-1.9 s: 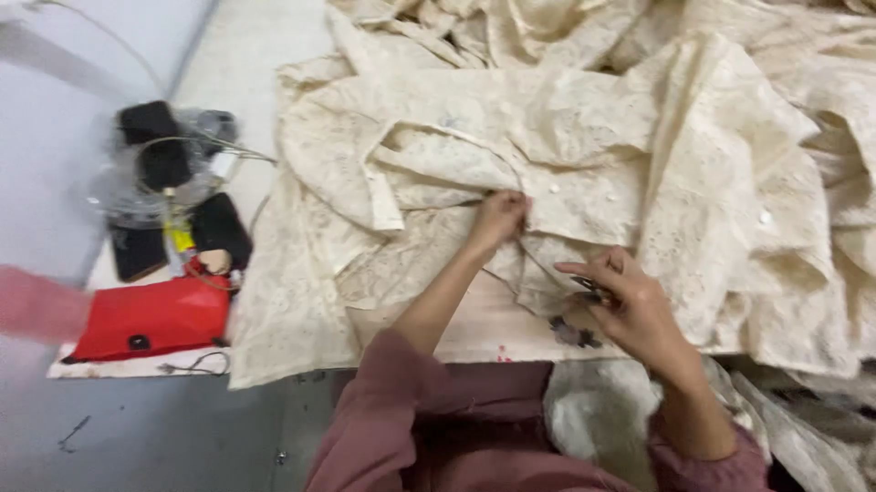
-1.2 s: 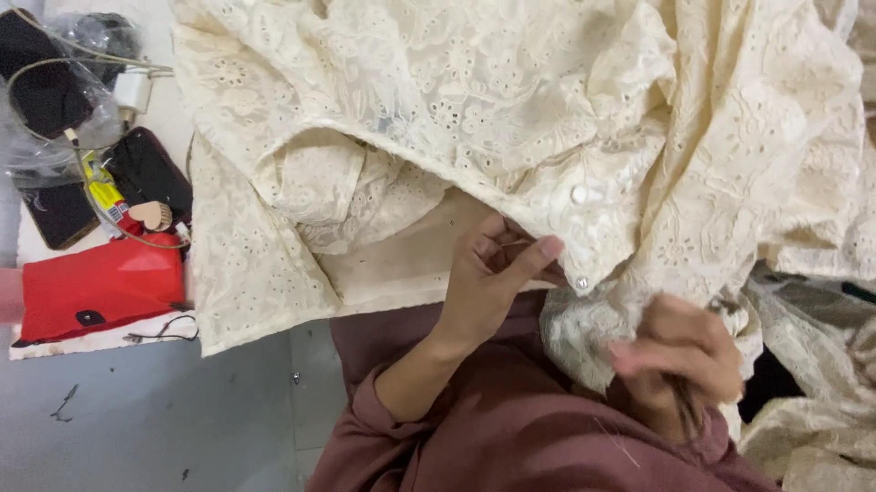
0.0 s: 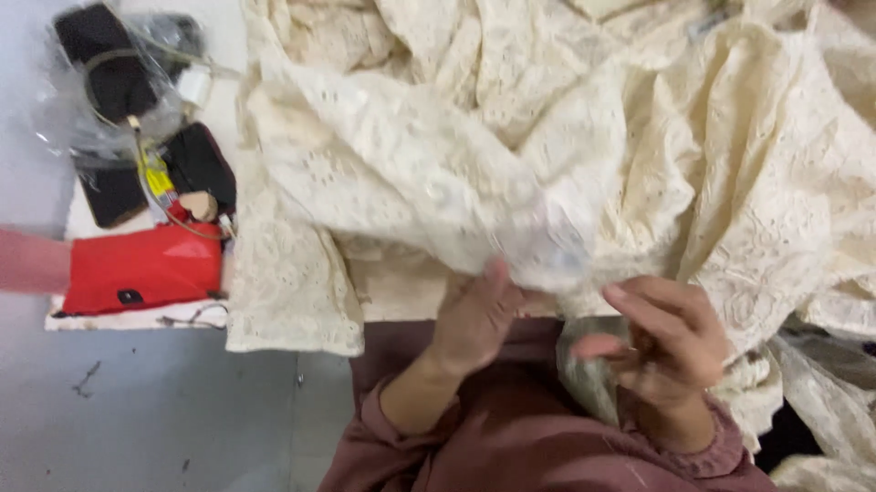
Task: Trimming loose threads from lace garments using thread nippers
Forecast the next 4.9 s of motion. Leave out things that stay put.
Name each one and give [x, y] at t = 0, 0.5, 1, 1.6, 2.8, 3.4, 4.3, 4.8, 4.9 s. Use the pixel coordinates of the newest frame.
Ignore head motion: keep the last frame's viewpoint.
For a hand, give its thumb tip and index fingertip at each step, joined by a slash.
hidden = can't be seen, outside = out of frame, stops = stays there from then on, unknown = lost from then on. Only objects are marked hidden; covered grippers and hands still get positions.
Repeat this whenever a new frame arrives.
cream lace garment: [561, 178] [559, 179] [563, 180] [569, 178] [572, 194] [576, 189] [570, 184] stops
thread nippers: [643, 348] [646, 426] [574, 297] hidden [627, 336] [615, 300] [595, 320] [634, 354] [606, 278]
left hand: [488, 276]/[543, 322] [494, 288]/[501, 271] [494, 286]/[517, 224] [450, 264]/[513, 220] [524, 318]/[486, 325] [523, 323]/[479, 253] [524, 320]/[497, 256] [518, 303]/[539, 283] [493, 288]/[527, 295]
right hand: [576, 348]/[619, 297] [613, 421]/[570, 404] [562, 314]/[585, 290] [580, 458]/[579, 395] [621, 342]/[650, 326] [599, 312]/[636, 288] [590, 332]/[606, 312] [626, 379]/[620, 346] [592, 294]/[633, 271]

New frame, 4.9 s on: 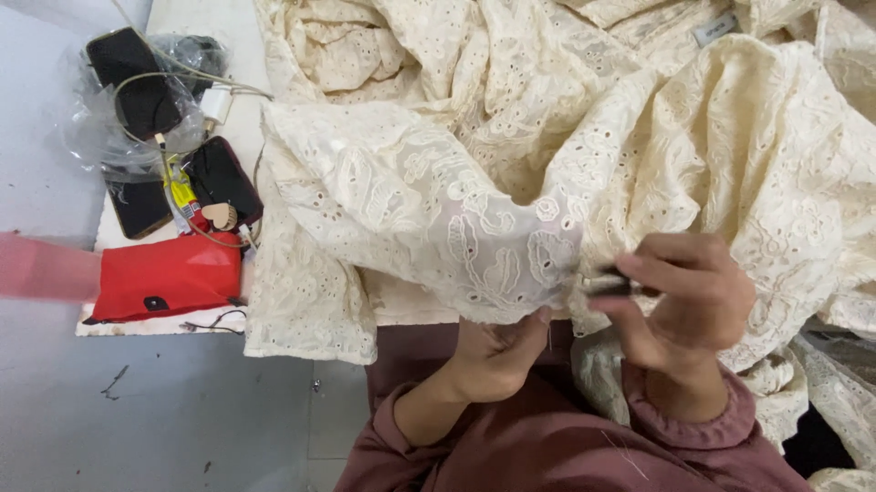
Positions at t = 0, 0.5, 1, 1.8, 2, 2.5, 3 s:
cream lace garment: [582, 184] [581, 194] [532, 188] [522, 204] [503, 194] [556, 191] [558, 185]
thread nippers: [616, 282] [637, 329] [720, 208] [654, 221] [613, 185] [639, 272] [760, 416]
left hand: [505, 293]/[539, 299] [537, 338]/[495, 251] [322, 285]/[333, 256] [469, 281]/[455, 288] [494, 282]/[497, 259] [558, 269]/[540, 221] [510, 273]/[528, 246]
right hand: [602, 297]/[643, 274] [602, 337]/[640, 300] [687, 158]/[685, 158] [629, 181]/[599, 199] [576, 166]/[585, 132] [573, 263]/[582, 270] [701, 398]/[671, 377]

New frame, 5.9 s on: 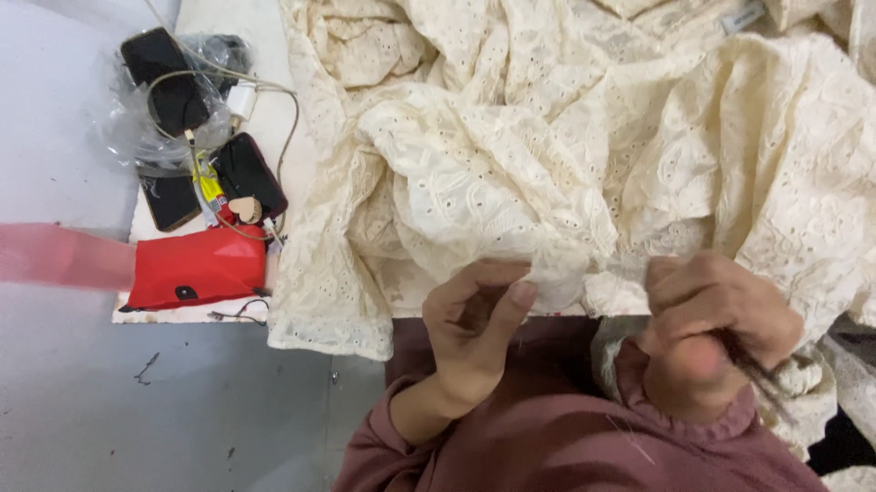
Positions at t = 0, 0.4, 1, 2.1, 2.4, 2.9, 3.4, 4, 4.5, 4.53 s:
cream lace garment: [561, 191] [561, 193] [534, 183] [540, 216] [572, 205] [575, 199] [565, 249] [574, 231] [567, 226] [567, 226]
thread nippers: [750, 366] [658, 272] [593, 241] [699, 215] [703, 232] [696, 252] [660, 259] [628, 267] [593, 264] [586, 268]
left hand: [532, 288]/[535, 278] [491, 269]/[500, 265] [453, 273]/[465, 274] [362, 207]/[346, 227] [422, 210]/[379, 147] [514, 265]/[478, 258] [564, 293]/[543, 276] [568, 301]/[538, 288] [567, 303]/[526, 280] [568, 302]/[524, 278]
right hand: [680, 275]/[714, 286] [607, 285]/[604, 272] [529, 245]/[518, 228] [637, 235]/[624, 220] [639, 254]/[620, 244] [633, 259]/[619, 237] [618, 247]/[582, 242] [615, 286]/[641, 253] [588, 278]/[601, 252] [586, 282]/[595, 254]

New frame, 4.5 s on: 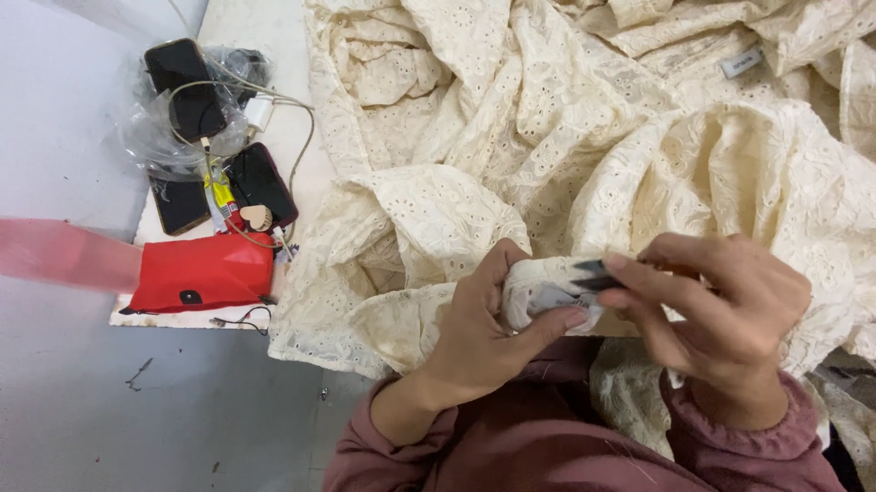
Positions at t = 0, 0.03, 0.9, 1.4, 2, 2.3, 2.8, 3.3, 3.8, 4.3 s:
cream lace garment: [582, 239] [581, 238] [598, 232] [606, 234] [612, 222] [607, 223] [603, 224] [605, 221] [628, 213] [610, 191]
thread nippers: [605, 276] [599, 279] [812, 270] [714, 288] [684, 276] [661, 277] [799, 249] [714, 296] [710, 247] [672, 246]
left hand: [580, 313]/[540, 289] [581, 312]/[539, 287] [609, 298]/[579, 276] [628, 300]/[593, 266] [617, 277]/[572, 261] [621, 282]/[572, 260] [620, 292]/[580, 265] [621, 299]/[601, 270] [630, 295]/[622, 243] [608, 271]/[631, 207]
right hand: [601, 290]/[613, 265] [598, 293]/[608, 267] [725, 234]/[715, 252] [662, 260]/[651, 255] [665, 286]/[671, 262] [649, 283]/[664, 266] [721, 234]/[720, 246] [661, 278]/[645, 278] [663, 245]/[650, 249] [664, 249]/[654, 237]

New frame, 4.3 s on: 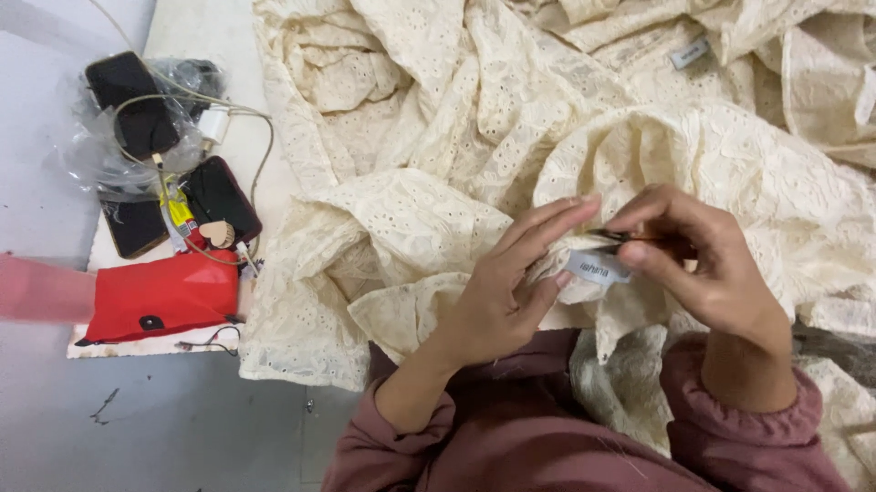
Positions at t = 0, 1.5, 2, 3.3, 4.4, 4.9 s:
cream lace garment: [568, 191] [574, 222] [568, 228] [585, 219] [574, 213] [612, 156]
thread nippers: [632, 242] [701, 229] [682, 276] [733, 254] [660, 246] hidden
left hand: [571, 272]/[588, 208] [487, 207]/[460, 185] [441, 160]/[412, 144] [581, 256]/[584, 258] [570, 257]/[578, 251] [373, 188]/[367, 118]
right hand: [625, 245]/[615, 234] [677, 236]/[679, 210] [626, 263]/[630, 254] [660, 234]/[663, 238] [632, 257]/[639, 235] [862, 69]/[865, 63]

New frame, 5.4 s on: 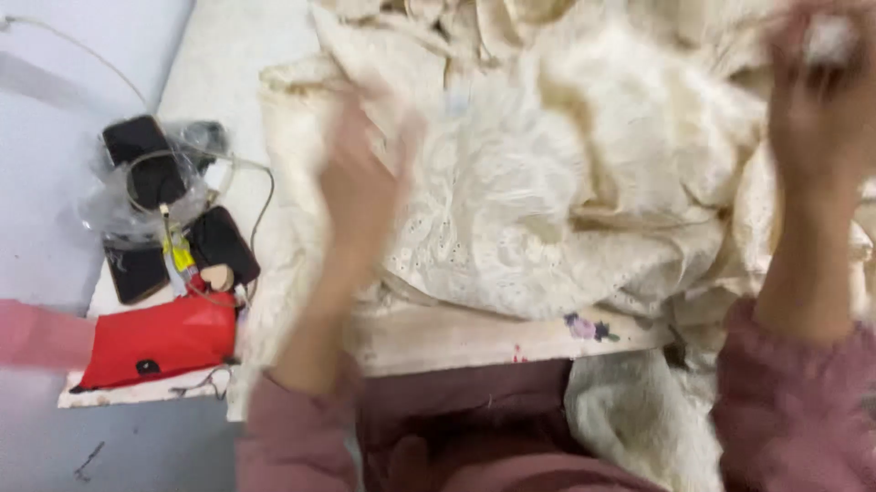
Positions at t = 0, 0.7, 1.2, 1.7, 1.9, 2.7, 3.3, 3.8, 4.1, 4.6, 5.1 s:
cream lace garment: [559, 200] [538, 208] [542, 216] [563, 219] [568, 220] [565, 214] [565, 214] [565, 214] [565, 214] [533, 230] [532, 232]
thread nippers: hidden [729, 268] [674, 306] [685, 305] [692, 298] [680, 330] [672, 351] [627, 384] [620, 361] [616, 285] [683, 308]
left hand: [406, 123]/[366, 93] [487, 301]/[454, 294] [543, 287]/[533, 286] [598, 293]/[603, 285] [582, 289]/[588, 292] [570, 321]/[565, 321] [535, 391]/[534, 371] [556, 289]/[562, 305] [525, 380]/[529, 398] [516, 265]/[502, 236] [459, 314]/[448, 303]

